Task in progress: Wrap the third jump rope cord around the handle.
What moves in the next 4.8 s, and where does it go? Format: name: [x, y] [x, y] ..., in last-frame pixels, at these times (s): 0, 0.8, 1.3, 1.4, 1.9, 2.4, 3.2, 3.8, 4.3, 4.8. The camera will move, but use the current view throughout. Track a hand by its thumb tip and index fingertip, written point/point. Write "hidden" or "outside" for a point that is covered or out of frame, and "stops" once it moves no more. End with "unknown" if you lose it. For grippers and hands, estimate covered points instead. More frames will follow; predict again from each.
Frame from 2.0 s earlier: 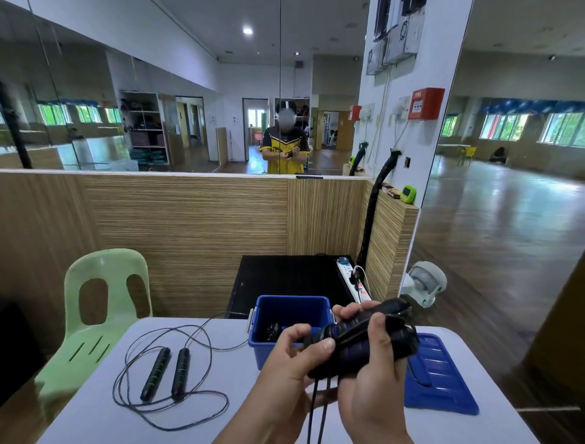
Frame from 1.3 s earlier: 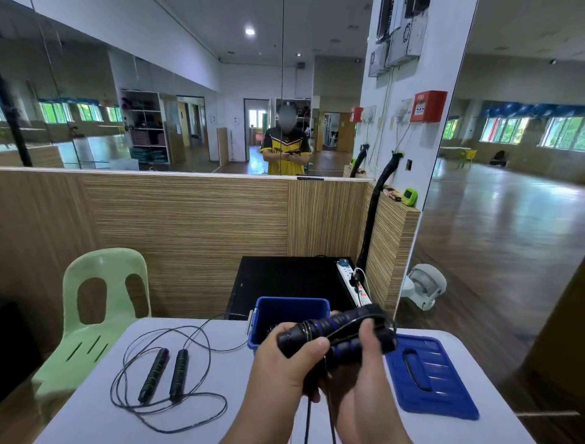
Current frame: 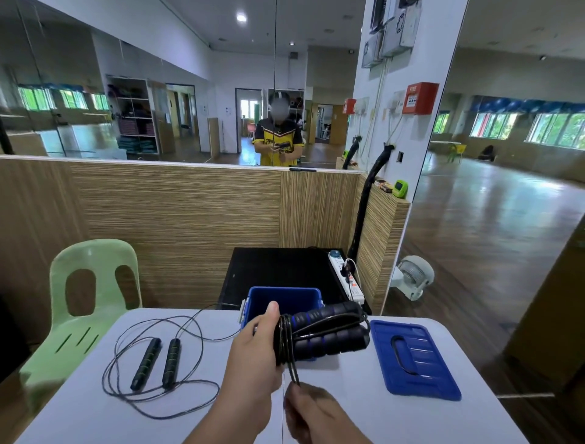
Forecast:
jump rope with black and blue foam handles: [313, 334] [312, 385] [294, 362] [289, 354] [292, 326] [298, 326] [302, 361] [285, 340] [284, 327] [301, 330]
left hand: [273, 302]/[293, 324] [290, 338]/[281, 364] [271, 321]/[278, 351] [267, 318]/[274, 347] [261, 301]/[266, 327] [268, 298]/[272, 320] [279, 325]/[276, 346] [261, 311]/[256, 337] [256, 303]/[259, 326] [272, 304]/[272, 324]
right hand: [284, 385]/[295, 422] [308, 327]/[326, 332] [297, 313]/[305, 340] [301, 315]/[299, 342] [277, 370]/[278, 397] [290, 369]/[293, 404] [301, 310]/[317, 307] [296, 311]/[302, 335] [278, 381]/[282, 410] [296, 383]/[303, 409]

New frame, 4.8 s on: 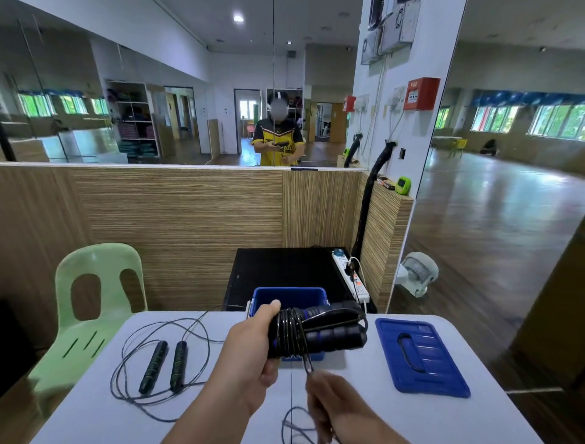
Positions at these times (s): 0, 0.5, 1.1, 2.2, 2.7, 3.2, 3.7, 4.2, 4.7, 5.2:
jump rope with black and blue foam handles: [309, 330] [316, 346] [320, 373] [298, 339] [311, 337] [312, 355] [321, 374] [311, 365] [297, 336] [314, 327]
left hand: [279, 305]/[280, 325] [287, 315]/[290, 333] [299, 332]/[301, 355] [270, 312]/[271, 343] [280, 315]/[284, 335] [286, 320]/[282, 343] [303, 329]/[296, 356] [290, 322]/[288, 352] [269, 309]/[269, 338] [286, 307]/[301, 326]
right hand: [305, 384]/[314, 410] [319, 333]/[336, 339] [314, 299]/[339, 317] [301, 381]/[295, 405] [302, 404]/[309, 419] [329, 349]/[333, 352] [337, 300]/[356, 307] [338, 307]/[355, 313] [307, 359]/[308, 385] [329, 345]/[314, 345]

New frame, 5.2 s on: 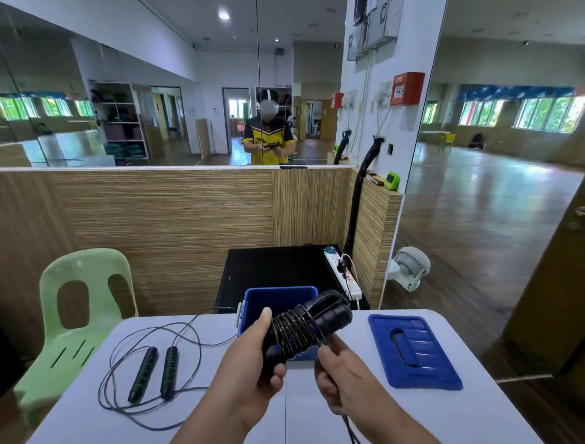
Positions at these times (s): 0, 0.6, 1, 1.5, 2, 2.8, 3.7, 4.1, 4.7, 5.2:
jump rope with black and blue foam handles: [302, 329] [305, 338] [305, 339] [312, 356] [323, 388] [291, 346] [293, 340] [295, 339] [298, 332] [323, 355]
left hand: [273, 309]/[289, 328] [306, 318]/[310, 308] [311, 357]/[328, 294] [302, 383]/[337, 332] [297, 428]/[352, 375] [281, 362]/[312, 320] [283, 359]/[308, 308] [285, 359]/[309, 306] [292, 356]/[311, 302] [303, 381]/[341, 323]
right hand: [317, 346]/[302, 346] [318, 351]/[307, 343] [319, 353]/[305, 343] [321, 386]/[338, 420] [326, 333]/[341, 336] [310, 329]/[320, 349] [337, 365]/[317, 367] [324, 367]/[328, 389] [337, 362]/[323, 378] [335, 331]/[329, 342]

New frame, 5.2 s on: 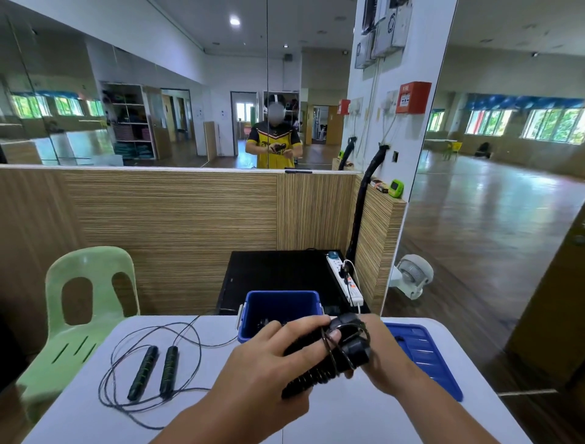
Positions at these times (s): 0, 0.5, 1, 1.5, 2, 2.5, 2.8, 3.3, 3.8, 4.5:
jump rope with black and blue foam handles: [322, 359] [334, 381] [324, 379] [317, 373] [311, 383] [290, 406] [299, 396] [310, 411] [310, 409] [293, 397]
left hand: [301, 384]/[341, 328] [306, 394]/[359, 382] [288, 391]/[347, 383] [288, 398]/[333, 388] [302, 428]/[321, 355] [307, 414]/[326, 367] [319, 421]/[330, 371] outside/[327, 384] outside/[311, 401] [290, 434]/[285, 392]
right hand: [335, 336]/[328, 346] [327, 338]/[331, 340] [354, 343]/[331, 350] [323, 409]/[334, 361] [326, 404]/[327, 358] [323, 404]/[320, 380] [318, 417]/[327, 386] [336, 363]/[344, 362] [327, 358]/[332, 357] [331, 344]/[311, 354]

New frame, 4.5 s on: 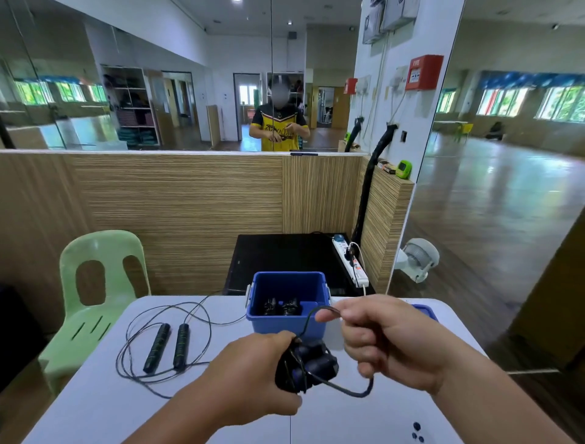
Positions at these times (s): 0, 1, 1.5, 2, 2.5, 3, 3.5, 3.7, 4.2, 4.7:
jump rope with black and blue foam handles: [302, 364] [303, 353] [299, 333] [298, 326] [290, 341] [291, 348] [295, 349] [296, 348] [295, 341] [299, 347]
left hand: [299, 399]/[294, 361] [301, 379]/[301, 344] [307, 355]/[302, 312] [303, 355]/[302, 297] [310, 348]/[310, 326] [303, 335]/[317, 323] [299, 317]/[332, 334] [310, 313]/[336, 327] [314, 306]/[321, 318] [310, 294]/[339, 327]
right hand: [339, 315]/[319, 324] [325, 327]/[339, 363] [304, 359]/[304, 373] [308, 359]/[305, 380] [335, 347]/[327, 363] [324, 336]/[325, 338] [334, 326]/[334, 332] [338, 322]/[342, 318] [317, 349]/[321, 322] [328, 315]/[329, 314]

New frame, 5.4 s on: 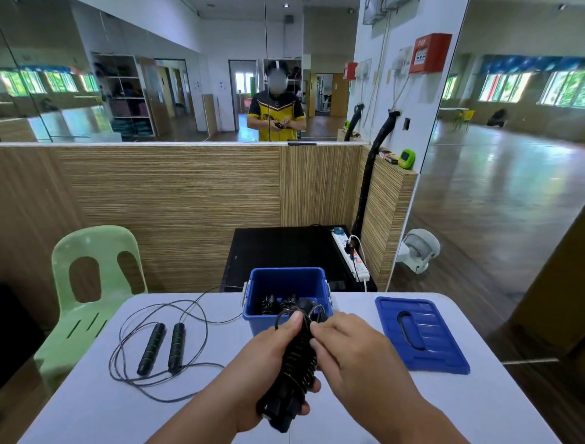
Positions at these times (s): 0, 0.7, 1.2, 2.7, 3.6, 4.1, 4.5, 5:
jump rope with black and blue foam handles: [294, 366] [299, 370] [301, 359] [298, 352] [328, 355] [323, 326] [307, 293] [298, 290]
left hand: [307, 311]/[326, 343] [308, 317]/[329, 344] [309, 308]/[325, 330] [294, 311]/[325, 333] [297, 312]/[330, 327] [277, 301]/[303, 311] [251, 298]/[250, 294] [254, 311]/[238, 311]
right hand: [316, 341]/[309, 335] [327, 331]/[321, 325] [317, 331]/[312, 335] [334, 344]/[335, 325] [338, 349]/[333, 331] [331, 323]/[324, 311] [310, 292]/[307, 289] [295, 283]/[300, 292]

